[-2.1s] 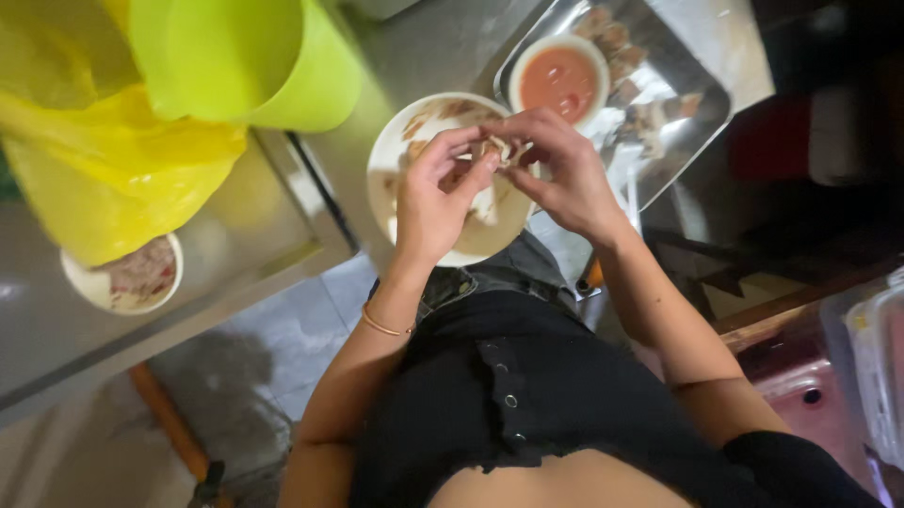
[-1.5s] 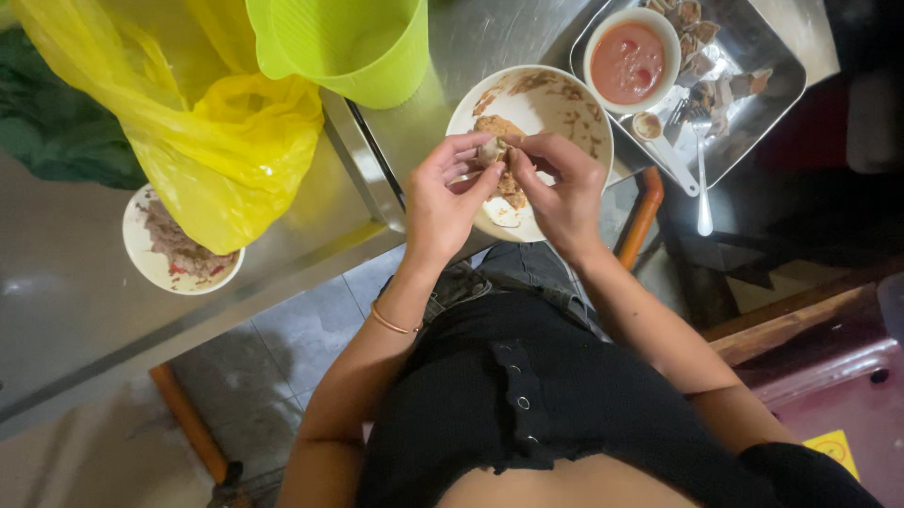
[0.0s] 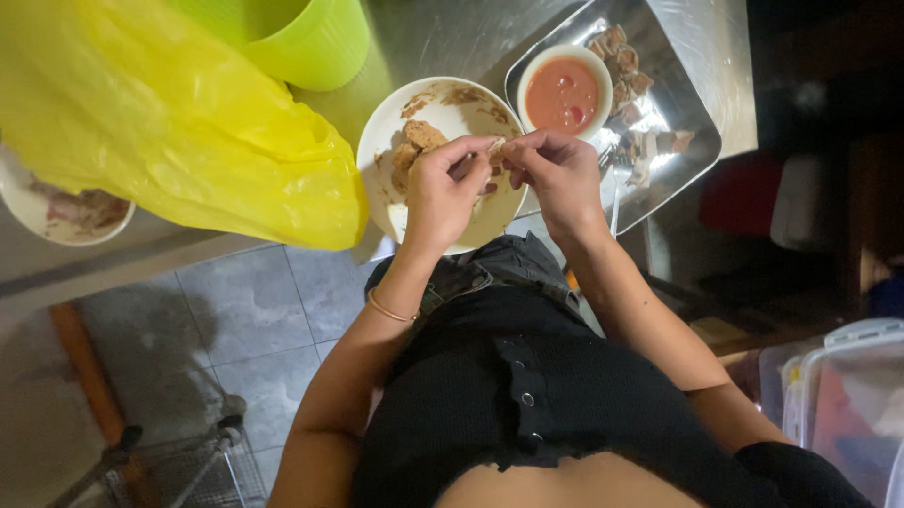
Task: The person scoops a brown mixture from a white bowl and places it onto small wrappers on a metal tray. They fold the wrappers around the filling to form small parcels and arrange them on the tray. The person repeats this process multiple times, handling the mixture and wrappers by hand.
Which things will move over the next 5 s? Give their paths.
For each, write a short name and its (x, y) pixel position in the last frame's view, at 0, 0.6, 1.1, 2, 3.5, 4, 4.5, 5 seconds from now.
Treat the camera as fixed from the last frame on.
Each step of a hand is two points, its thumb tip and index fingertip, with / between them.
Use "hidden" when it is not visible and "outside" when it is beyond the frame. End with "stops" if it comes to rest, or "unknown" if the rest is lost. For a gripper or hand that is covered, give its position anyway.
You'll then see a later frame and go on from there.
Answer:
piece of fried chicken: (496, 150) (423, 172) outside (288, 126) outside (408, 126) (479, 148) (483, 141)
yellow plastic bag: (184, 134) (184, 134) outside (56, 32) outside outside stops
left hand: (488, 156)/(500, 140) (427, 162)/(443, 156) outside (266, 82)/(287, 87) outside (380, 137)/(408, 96) (482, 167)/(489, 108) (493, 164)/(470, 122)
right hand: (513, 149)/(509, 151) (501, 114)/(486, 112) (219, 205)/(194, 182) (408, 180)/(412, 172) (463, 171)/(458, 161) (460, 168)/(466, 141) (504, 166)/(500, 155) (508, 154)/(512, 151)

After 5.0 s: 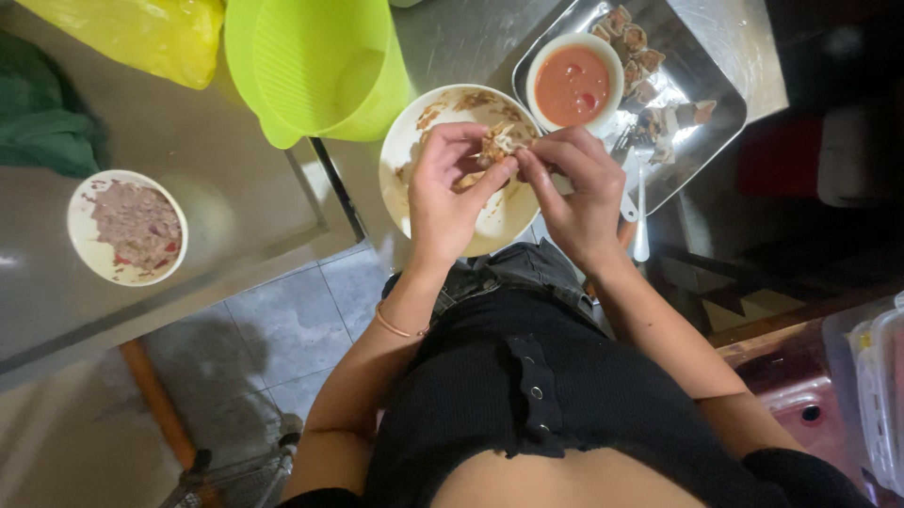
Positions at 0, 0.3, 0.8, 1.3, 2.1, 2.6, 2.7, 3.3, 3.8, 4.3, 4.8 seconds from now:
piece of fried chicken: (499, 145) (488, 150) (477, 163) (492, 150) (490, 155) (488, 165) (494, 166) (502, 160) (513, 152) (486, 145) (488, 152)
left hand: (511, 168)/(484, 128) (490, 169)/(475, 133) (475, 183)/(463, 144) (492, 174)/(481, 132) (485, 171)/(480, 151) (477, 178)/(476, 163) (481, 178)/(483, 160) (518, 160)/(509, 148) (493, 152)/(512, 136) (475, 142)/(482, 135) (483, 153)/(479, 146)
right hand: (526, 156)/(530, 152) (525, 142)/(516, 145) (500, 163)/(497, 160) (505, 161)/(508, 161) (516, 148)/(504, 147) (497, 174)/(495, 157) (503, 177)/(501, 155) (532, 161)/(519, 149) (539, 145)/(528, 139) (515, 142)/(507, 138) (512, 154)/(504, 147)

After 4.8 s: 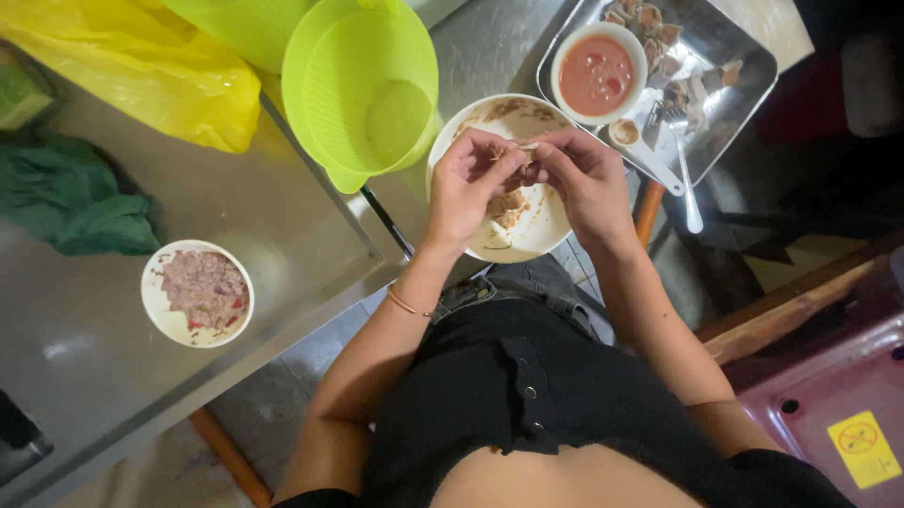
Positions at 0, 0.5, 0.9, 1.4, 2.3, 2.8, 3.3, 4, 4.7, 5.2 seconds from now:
piece of fried chicken: (520, 152) (551, 149) (560, 142) (564, 133) (519, 162) (522, 167) (547, 153) (562, 143) (543, 133) (510, 149)
left hand: (516, 155)/(510, 148) (536, 152)/(533, 141) (572, 157)/(564, 132) (564, 163)/(542, 127) (494, 159)/(509, 152) (521, 173)/(528, 158) (567, 158)/(561, 140) (551, 131)/(559, 117) (556, 143)/(543, 119) (523, 158)/(509, 132)
right hand: (544, 150)/(535, 144) (588, 132)/(574, 132) (594, 119)/(582, 123) (608, 89)/(594, 98) (551, 144)/(555, 132) (559, 163)/(557, 154) (565, 158)/(567, 147) (591, 129)/(591, 121) (569, 134)/(567, 118) (538, 136)/(543, 128)

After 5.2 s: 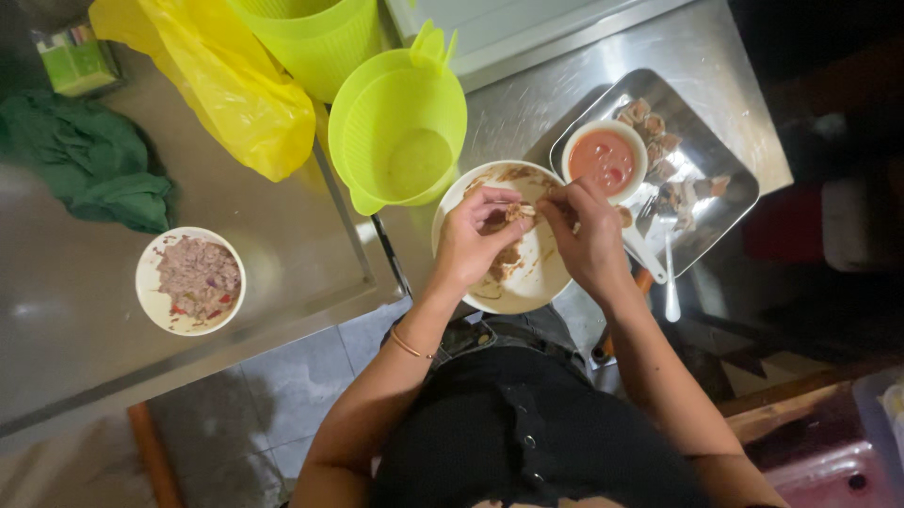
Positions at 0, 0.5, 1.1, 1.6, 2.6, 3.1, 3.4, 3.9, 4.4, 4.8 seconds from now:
piece of fried chicken: (516, 214) (508, 225) (537, 229) (549, 218) (518, 209) (512, 217) (521, 220) (540, 213) stops
left hand: (526, 224)/(518, 199) (513, 236)/(509, 209) (539, 228)/(536, 220) (543, 220)/(537, 214) (521, 214)/(510, 201) (519, 219)/(515, 200) (527, 222)/(526, 210) (542, 223)/(539, 208) (547, 221)/(539, 211) (538, 218)/(536, 206)
right hand: (542, 208)/(548, 202) (525, 233)/(533, 224) (555, 237)/(553, 221) (567, 214)/(567, 213) (540, 211)/(541, 212) (528, 226)/(539, 221) (535, 227)/(549, 225) (559, 217)/(558, 204) (557, 211)/(558, 207) (564, 211)/(555, 205)

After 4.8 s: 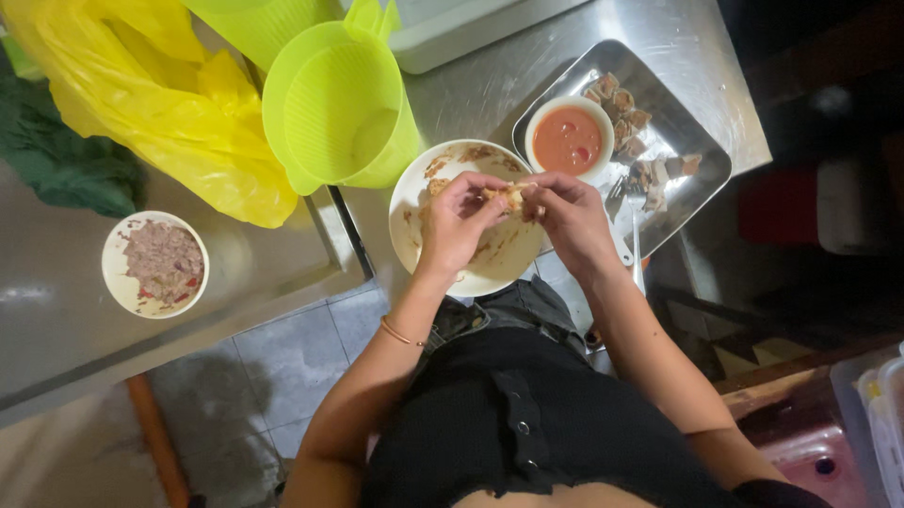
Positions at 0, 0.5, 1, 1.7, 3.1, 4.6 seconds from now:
piece of fried chicken: (508, 198) (490, 199) (473, 208) (516, 198) (470, 201) (482, 188)
left hand: (504, 198)/(503, 186) (488, 200)/(483, 194) (477, 214)/(469, 187) (511, 207)/(516, 186) (482, 210)/(477, 188) (486, 206)/(482, 174)
right hand: (533, 191)/(523, 184) (499, 203)/(501, 193) (491, 218)/(496, 196) (534, 213)/(536, 196) (500, 205)/(501, 199) (509, 197)/(506, 193)

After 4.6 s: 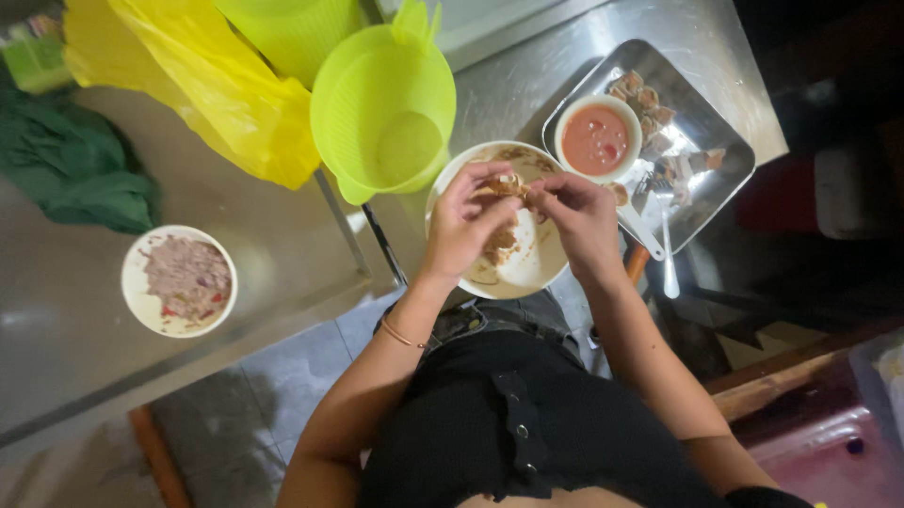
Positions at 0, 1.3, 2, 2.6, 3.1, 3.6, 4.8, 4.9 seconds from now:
piece of fried chicken: (507, 188) (519, 192) (515, 197) (526, 210) (533, 212) (538, 214) (489, 207) (496, 211)
left hand: (514, 205)/(508, 174) (512, 198)/(520, 180) (523, 209)/(518, 188) (536, 218)/(533, 204) (543, 221)/(536, 205) (548, 225)/(533, 204) (509, 216)/(496, 195) (513, 218)/(501, 198)
right hand: (533, 195)/(530, 192) (563, 188)/(557, 187) (540, 219)/(542, 200) (549, 219)/(558, 212) (557, 230)/(558, 216) (562, 232)/(561, 220) (522, 225)/(521, 216) (521, 228)/(521, 219)

